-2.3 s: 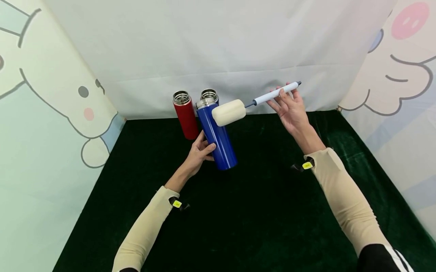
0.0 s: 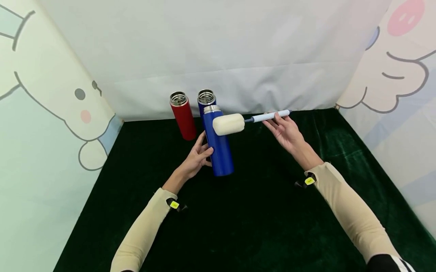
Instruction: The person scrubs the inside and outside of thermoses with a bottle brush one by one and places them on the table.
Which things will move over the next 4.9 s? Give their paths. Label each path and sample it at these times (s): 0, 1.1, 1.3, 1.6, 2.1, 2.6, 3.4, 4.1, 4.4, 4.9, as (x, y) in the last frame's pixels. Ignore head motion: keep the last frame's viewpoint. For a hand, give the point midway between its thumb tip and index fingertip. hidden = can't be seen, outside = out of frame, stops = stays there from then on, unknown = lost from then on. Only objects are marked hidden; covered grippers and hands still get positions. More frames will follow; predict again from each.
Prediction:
blue thermos: (219, 142) (211, 140) (213, 140) (216, 143) (225, 147) (225, 149) (219, 146) (222, 148) stops
sponge bottle brush: (251, 120) (252, 146) (254, 149) (255, 151) (256, 127) (251, 120) (257, 153) (255, 146) (251, 138) (252, 125)
left hand: (210, 137) (201, 137) (204, 137) (210, 139) (217, 143) (218, 146) (210, 142) (210, 142) (213, 145) (212, 147)
right hand: (281, 113) (277, 129) (279, 132) (280, 132) (283, 123) (276, 118) (281, 137) (280, 134) (274, 128) (276, 122)

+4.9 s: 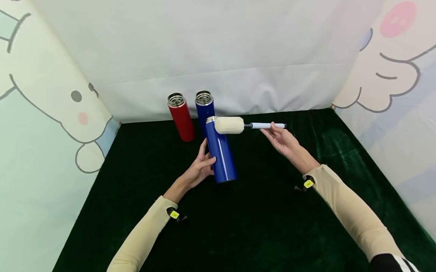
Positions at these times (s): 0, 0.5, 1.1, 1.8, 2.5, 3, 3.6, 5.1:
sponge bottle brush: (250, 125) (251, 147) (250, 151) (244, 136) (244, 127) (245, 135) (250, 156) (246, 123)
right hand: (273, 122) (275, 135) (272, 137) (265, 127) (267, 122) (268, 128) (270, 142) (268, 121)

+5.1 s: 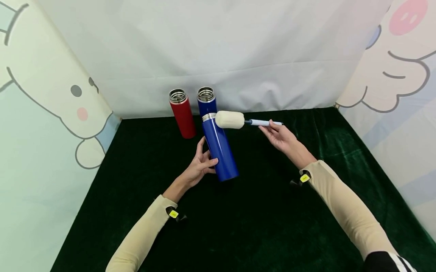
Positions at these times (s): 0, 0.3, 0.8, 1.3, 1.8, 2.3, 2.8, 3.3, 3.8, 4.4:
blue thermos: (220, 147) (217, 146) (215, 147) (210, 145) (196, 143) (170, 140) (149, 126) (145, 118) (147, 120) (145, 123)
sponge bottle brush: (249, 122) (248, 130) (254, 145) (258, 150) (260, 148) (264, 147) (266, 148) (267, 150) (265, 152) (270, 143)
left hand: (211, 147) (206, 145) (206, 146) (202, 143) (187, 143) (162, 140) (144, 129) (141, 121) (142, 124) (139, 134)
right hand: (271, 119) (272, 124) (277, 134) (283, 136) (285, 136) (289, 137) (291, 139) (293, 139) (291, 139) (298, 134)

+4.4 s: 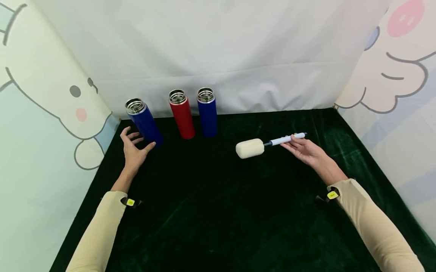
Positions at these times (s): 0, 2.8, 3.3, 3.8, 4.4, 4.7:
blue thermos: (208, 113) (210, 127) (209, 141) (212, 142) (216, 142) (216, 141)
sponge bottle brush: (270, 144) hidden (286, 129) (280, 114) (272, 106) (264, 103)
left hand: (139, 134) (206, 126) (205, 140) (208, 142) (212, 144) (213, 143)

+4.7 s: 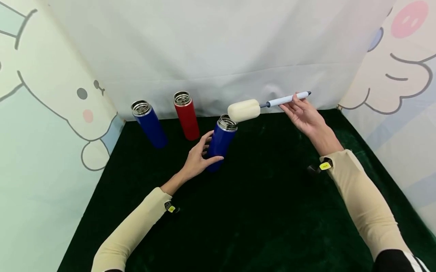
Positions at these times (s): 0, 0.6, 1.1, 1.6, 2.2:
sponge bottle brush: (268, 104) (268, 101) (268, 94) (267, 91) hidden
right hand: (299, 93) (298, 83) (299, 64) (295, 55) unknown

